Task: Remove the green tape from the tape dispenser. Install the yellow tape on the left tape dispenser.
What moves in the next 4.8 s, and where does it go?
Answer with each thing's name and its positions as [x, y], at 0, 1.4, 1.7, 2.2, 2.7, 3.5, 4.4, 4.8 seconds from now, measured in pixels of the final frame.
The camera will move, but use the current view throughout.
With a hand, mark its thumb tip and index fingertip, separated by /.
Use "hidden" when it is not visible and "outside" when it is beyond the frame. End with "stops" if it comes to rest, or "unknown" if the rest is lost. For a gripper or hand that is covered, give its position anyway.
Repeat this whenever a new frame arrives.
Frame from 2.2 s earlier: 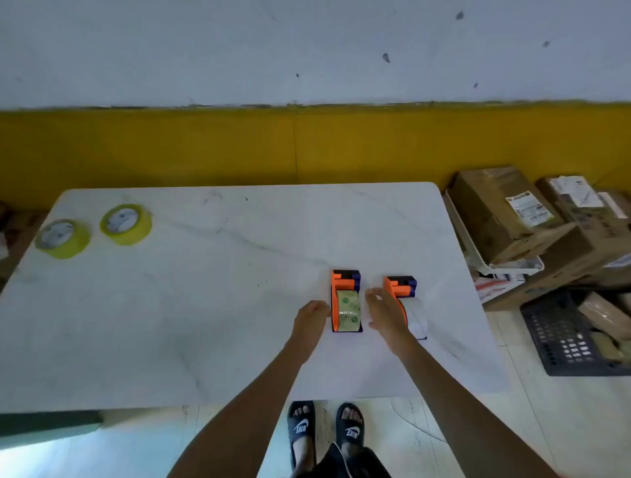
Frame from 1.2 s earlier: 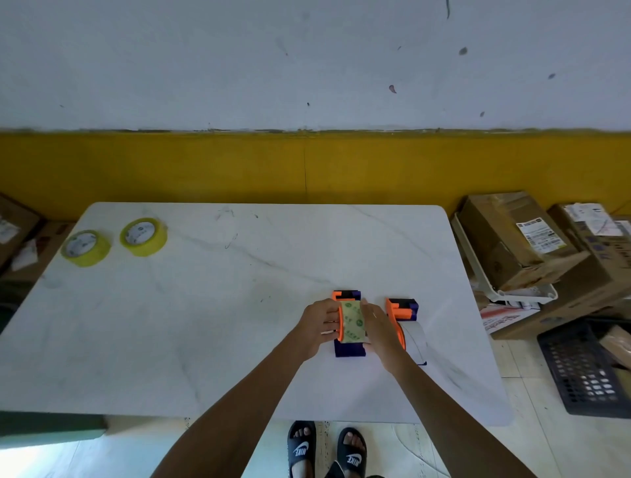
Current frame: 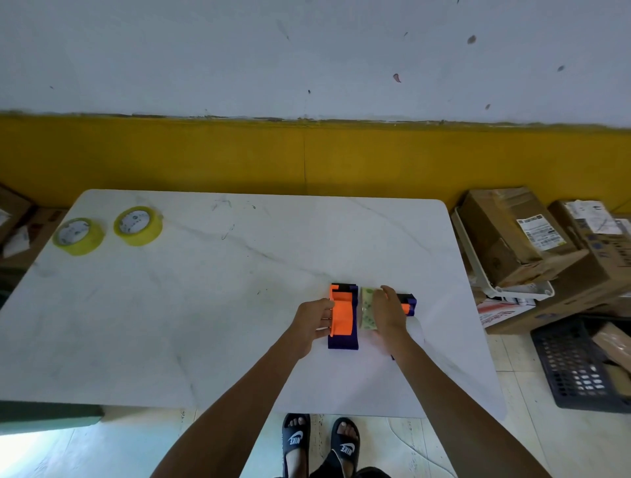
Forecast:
green patterned tape roll: [370, 309] [307, 281] [256, 290] [115, 306] [96, 292] [164, 233] [180, 228] [178, 231]
left hand: [333, 305]/[337, 309] [296, 269]/[305, 266] [239, 276]/[252, 273] [81, 292]/[100, 284] [62, 280]/[82, 276] [148, 216]/[152, 217] [186, 230]/[174, 216] [146, 214]/[141, 215]
right hand: [378, 294]/[372, 295] [313, 264]/[310, 250] [260, 272]/[257, 256] [105, 294]/[111, 272] [83, 276]/[98, 263] [166, 215]/[171, 213] [196, 213]/[194, 214] [200, 214]/[203, 216]

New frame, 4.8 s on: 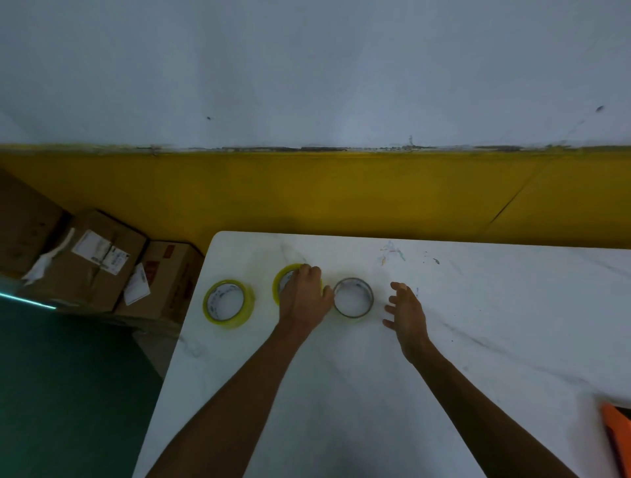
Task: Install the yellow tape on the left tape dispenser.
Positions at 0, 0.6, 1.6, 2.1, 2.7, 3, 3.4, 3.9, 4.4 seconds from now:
yellow tape roll: [290, 283] [296, 284] [340, 249] [408, 288] [585, 429] outside outside outside outside
left hand: [327, 287]/[315, 284] [306, 302]/[305, 294] [327, 242]/[335, 249] [410, 288]/[417, 299] outside outside outside outside outside
right hand: [400, 288]/[391, 283] [406, 288]/[392, 291] [352, 250]/[346, 258] [438, 301]/[428, 310] outside outside outside outside outside

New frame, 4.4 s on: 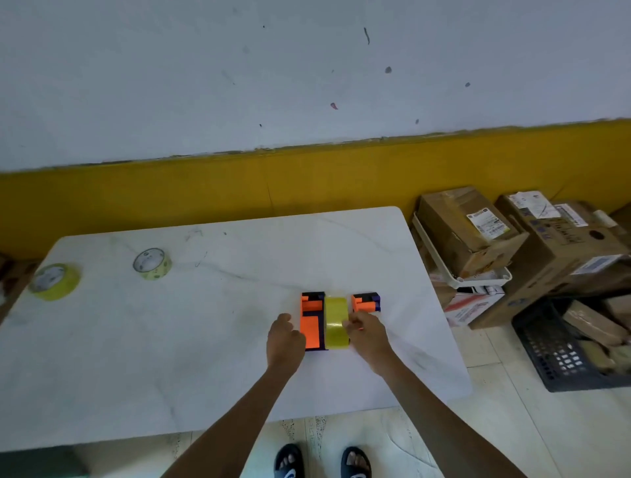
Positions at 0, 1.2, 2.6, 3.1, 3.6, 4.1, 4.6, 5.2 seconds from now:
yellow tape roll: [336, 322] [319, 320] [310, 327] [310, 326] [308, 325] [296, 311] [292, 323] [286, 333]
orange and blue tape dispenser: [314, 321] [313, 323] [309, 325] [308, 318] [306, 317] [302, 311] [300, 319] [296, 328]
left hand: [291, 338]/[289, 320] [298, 318]/[303, 319] [296, 323]/[297, 313] [299, 306]/[299, 320] [297, 306]/[295, 328] [308, 310]/[288, 314] [305, 326]/[284, 324] [293, 350]/[280, 339]
right hand: [346, 324]/[344, 330] [330, 323]/[327, 332] [313, 298]/[308, 306] [312, 299]/[316, 306] [314, 299]/[313, 304] [309, 289]/[311, 294] [328, 282]/[328, 283] [330, 279]/[327, 283]

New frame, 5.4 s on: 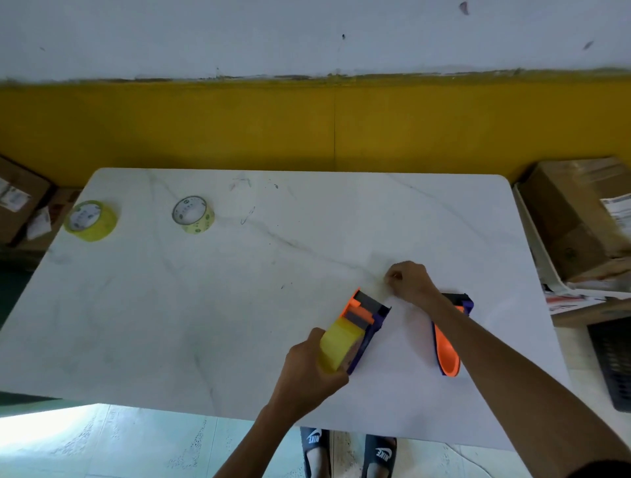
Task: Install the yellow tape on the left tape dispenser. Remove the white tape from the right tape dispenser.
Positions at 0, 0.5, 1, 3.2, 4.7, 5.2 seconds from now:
yellow tape roll: [340, 345] [329, 323] [352, 328] [348, 337] stops
white tape roll: [474, 359] [474, 359] [474, 359] [476, 358] [556, 354] [544, 339]
orange and blue tape dispenser: [356, 331] [345, 303] [352, 318] [348, 323] stops
left hand: [350, 371]/[335, 345] [344, 342]/[325, 325] [371, 325]/[341, 326] [450, 343]/[456, 361] unknown
right hand: [395, 281]/[389, 286] [352, 293]/[338, 299] [376, 304]/[344, 338] [494, 346]/[482, 350] [578, 348]/[566, 352] [552, 328]/[547, 332]

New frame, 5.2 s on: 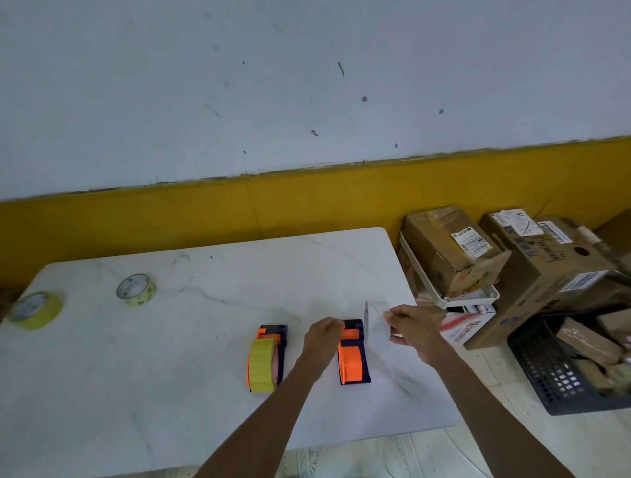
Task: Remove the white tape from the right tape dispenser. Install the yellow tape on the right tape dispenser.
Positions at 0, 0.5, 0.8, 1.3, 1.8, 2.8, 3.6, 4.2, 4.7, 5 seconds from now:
yellow tape roll: [36, 309] [36, 309] [36, 309] [36, 309] [36, 309] [36, 309] [36, 309] [36, 307] [41, 309] [28, 289]
white tape roll: [378, 321] [295, 297] [224, 311] [21, 377] outside [30, 299] [86, 297] stops
left hand: [340, 329]/[343, 334] [283, 292]/[288, 292] [205, 309]/[209, 309] outside outside [13, 295]/[13, 290] [66, 323]/[75, 317] [37, 316]/[36, 306] [20, 324]/[30, 319] [0, 289]/[5, 293]
right hand: [387, 315]/[385, 319] [300, 288]/[301, 296] [223, 299]/[226, 307] [6, 366]/[10, 374] outside [20, 286]/[27, 292] [93, 273]/[90, 280] [86, 285]/[77, 294] [80, 297]/[73, 306] [48, 288]/[42, 294]

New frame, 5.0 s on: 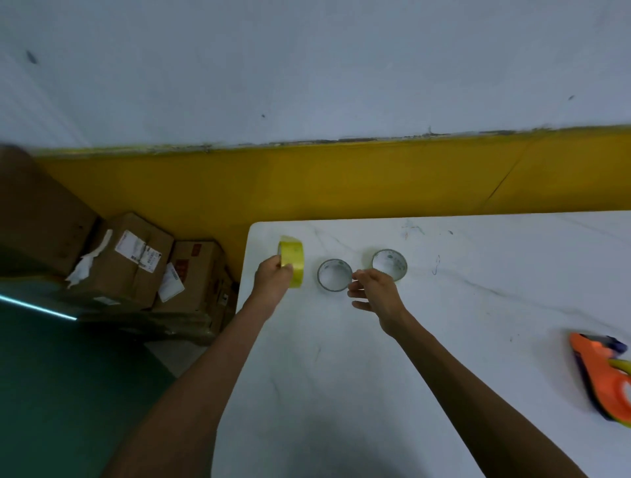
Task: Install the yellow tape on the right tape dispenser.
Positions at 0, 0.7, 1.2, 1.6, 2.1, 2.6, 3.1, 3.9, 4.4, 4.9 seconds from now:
yellow tape roll: [291, 262] [331, 247] [361, 281] [453, 318] outside outside outside outside outside outside
left hand: [289, 267]/[295, 272] [327, 254]/[334, 250] [355, 292]/[364, 289] [455, 330]/[474, 335] outside outside outside outside outside outside
right hand: [359, 274]/[351, 280] [333, 234]/[339, 235] [371, 260]/[369, 254] [472, 306]/[459, 310] outside outside outside outside outside outside

